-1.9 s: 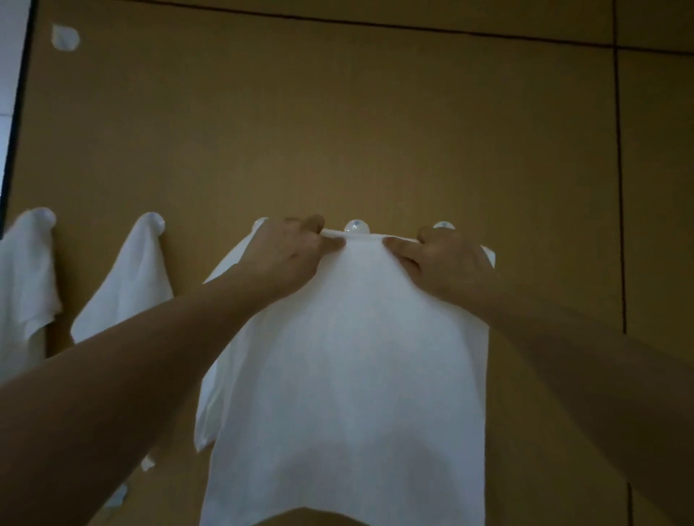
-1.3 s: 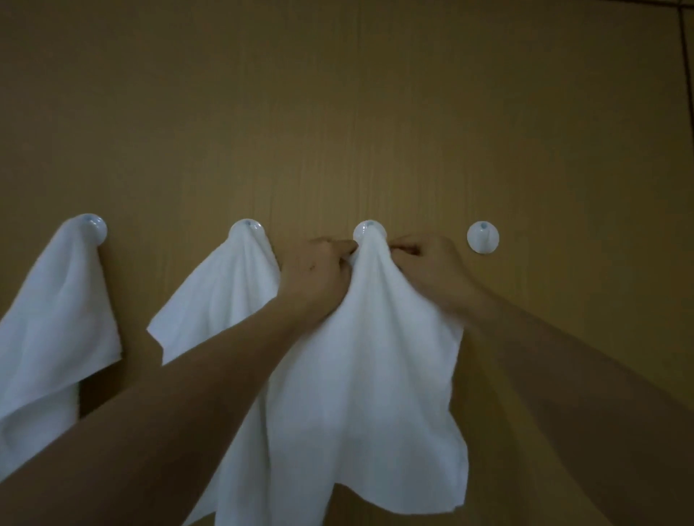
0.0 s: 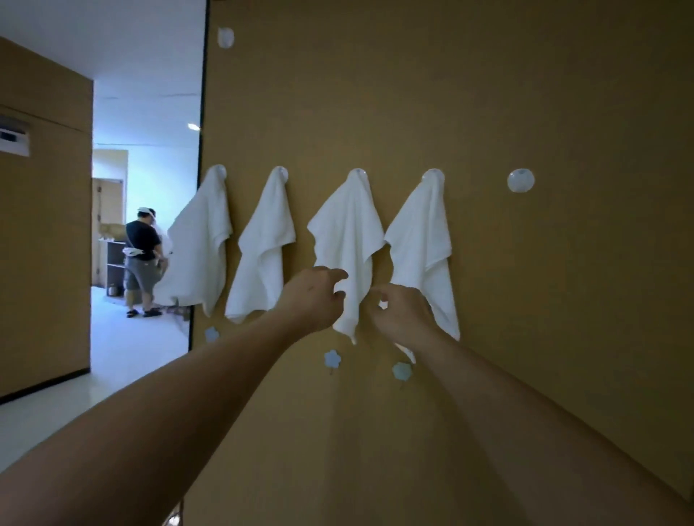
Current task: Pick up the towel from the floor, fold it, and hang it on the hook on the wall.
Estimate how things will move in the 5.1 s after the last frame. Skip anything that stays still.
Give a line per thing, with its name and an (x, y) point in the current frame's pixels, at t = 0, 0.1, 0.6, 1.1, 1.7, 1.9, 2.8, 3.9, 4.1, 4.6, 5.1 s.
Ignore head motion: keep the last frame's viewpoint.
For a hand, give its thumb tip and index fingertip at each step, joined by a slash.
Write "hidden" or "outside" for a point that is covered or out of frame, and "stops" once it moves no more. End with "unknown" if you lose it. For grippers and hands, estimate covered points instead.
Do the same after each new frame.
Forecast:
left hand: (341, 289)/(345, 270) (295, 295)/(300, 279) outside unknown
right hand: (370, 301)/(370, 288) (330, 305)/(333, 288) outside unknown

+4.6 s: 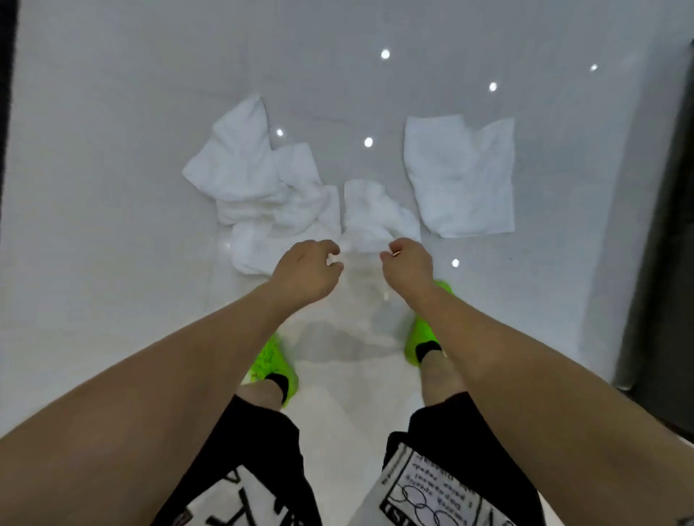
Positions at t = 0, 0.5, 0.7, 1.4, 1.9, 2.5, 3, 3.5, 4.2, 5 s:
white towel: (367, 284) (578, 229) hidden hidden hidden hidden hidden hidden hidden outside

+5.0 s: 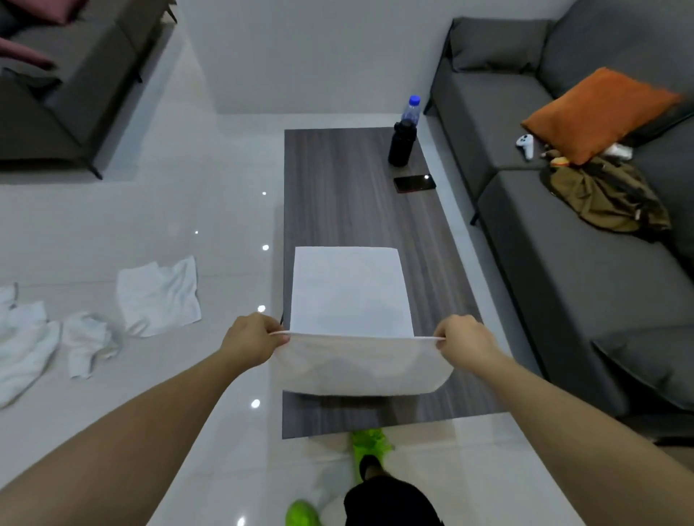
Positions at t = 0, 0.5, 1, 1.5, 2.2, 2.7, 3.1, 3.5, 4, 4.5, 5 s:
white towel: (352, 331) (356, 295) (351, 304) (348, 302) outside hidden hidden hidden hidden hidden hidden
left hand: (286, 331)/(284, 337) (297, 247)/(295, 249) (324, 362)/(321, 355) (311, 365)/(315, 361) outside unknown
right hand: (447, 344)/(439, 349) (419, 253)/(419, 254) (383, 364)/(380, 364) (394, 371)/(385, 362) (55, 229)/(22, 205) unknown

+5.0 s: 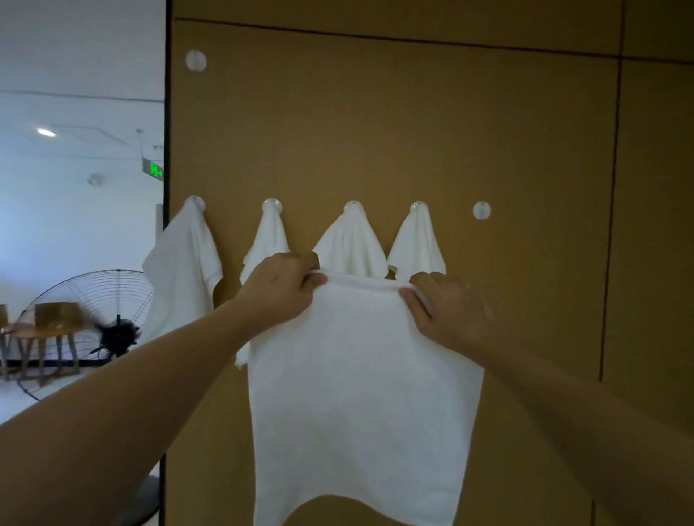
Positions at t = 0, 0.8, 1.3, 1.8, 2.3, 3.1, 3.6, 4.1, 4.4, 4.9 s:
white towel: (363, 390) (373, 303) (377, 307) (374, 297) (464, 278) (474, 282) (500, 268) (502, 278) (510, 286) (504, 289)
left hand: (321, 272)/(311, 283) (346, 221)/(337, 226) (340, 237)/(335, 239) (355, 217)/(351, 217) (427, 200)/(422, 199) (447, 218)/(440, 220) (471, 208)/(475, 203) (486, 215)/(479, 218) (485, 228)/(482, 232) (464, 266)/(465, 252)
right hand: (407, 289)/(417, 288) (405, 231)/(415, 232) (390, 245)/(394, 245) (404, 231)/(407, 233) (477, 209)/(475, 209) (485, 225)/(486, 228) (504, 209)/(497, 205) (491, 228)/(490, 236) (495, 234)/(488, 241) (479, 261)/(494, 247)

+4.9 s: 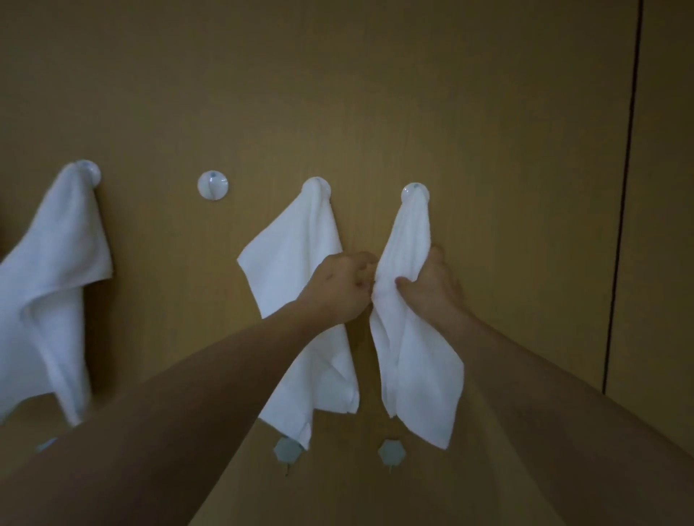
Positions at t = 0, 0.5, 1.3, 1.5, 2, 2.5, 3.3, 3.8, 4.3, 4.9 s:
white towel: (412, 325) (408, 297) stops
white towel: (137, 189) (137, 189) (137, 189) (137, 189) outside outside outside outside outside outside
left hand: (363, 279)/(372, 257) (170, 403)/(200, 368) outside outside outside outside outside outside outside outside
right hand: (396, 273)/(426, 252) (266, 435)/(317, 388) outside outside outside outside outside outside outside outside

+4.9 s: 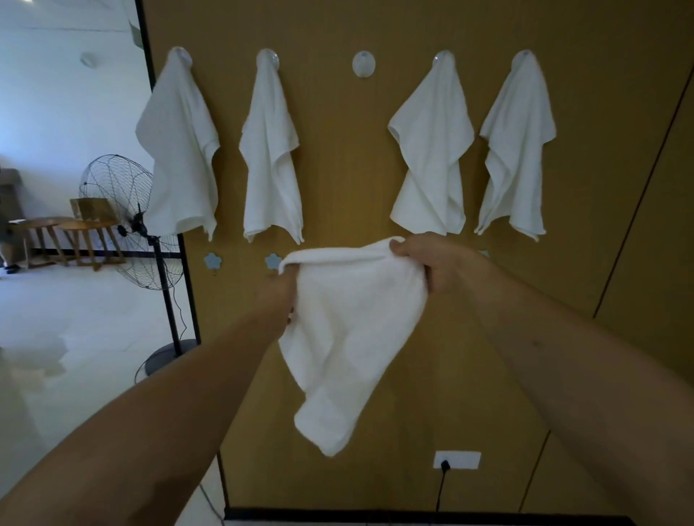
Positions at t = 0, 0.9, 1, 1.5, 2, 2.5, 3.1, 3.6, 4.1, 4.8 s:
white towel: (347, 325) (377, 336) (394, 361) (414, 381) (417, 390) (389, 341) (351, 367) (345, 334) (351, 322) (368, 286)
right hand: (386, 246)/(395, 253) (405, 208)/(399, 213) (413, 209)/(407, 215) (436, 231)/(430, 236) (454, 219)/(450, 228) (476, 276)/(474, 272) (430, 266)/(439, 246) (437, 275)/(438, 257) (452, 245)/(432, 230) (430, 203)/(429, 203)

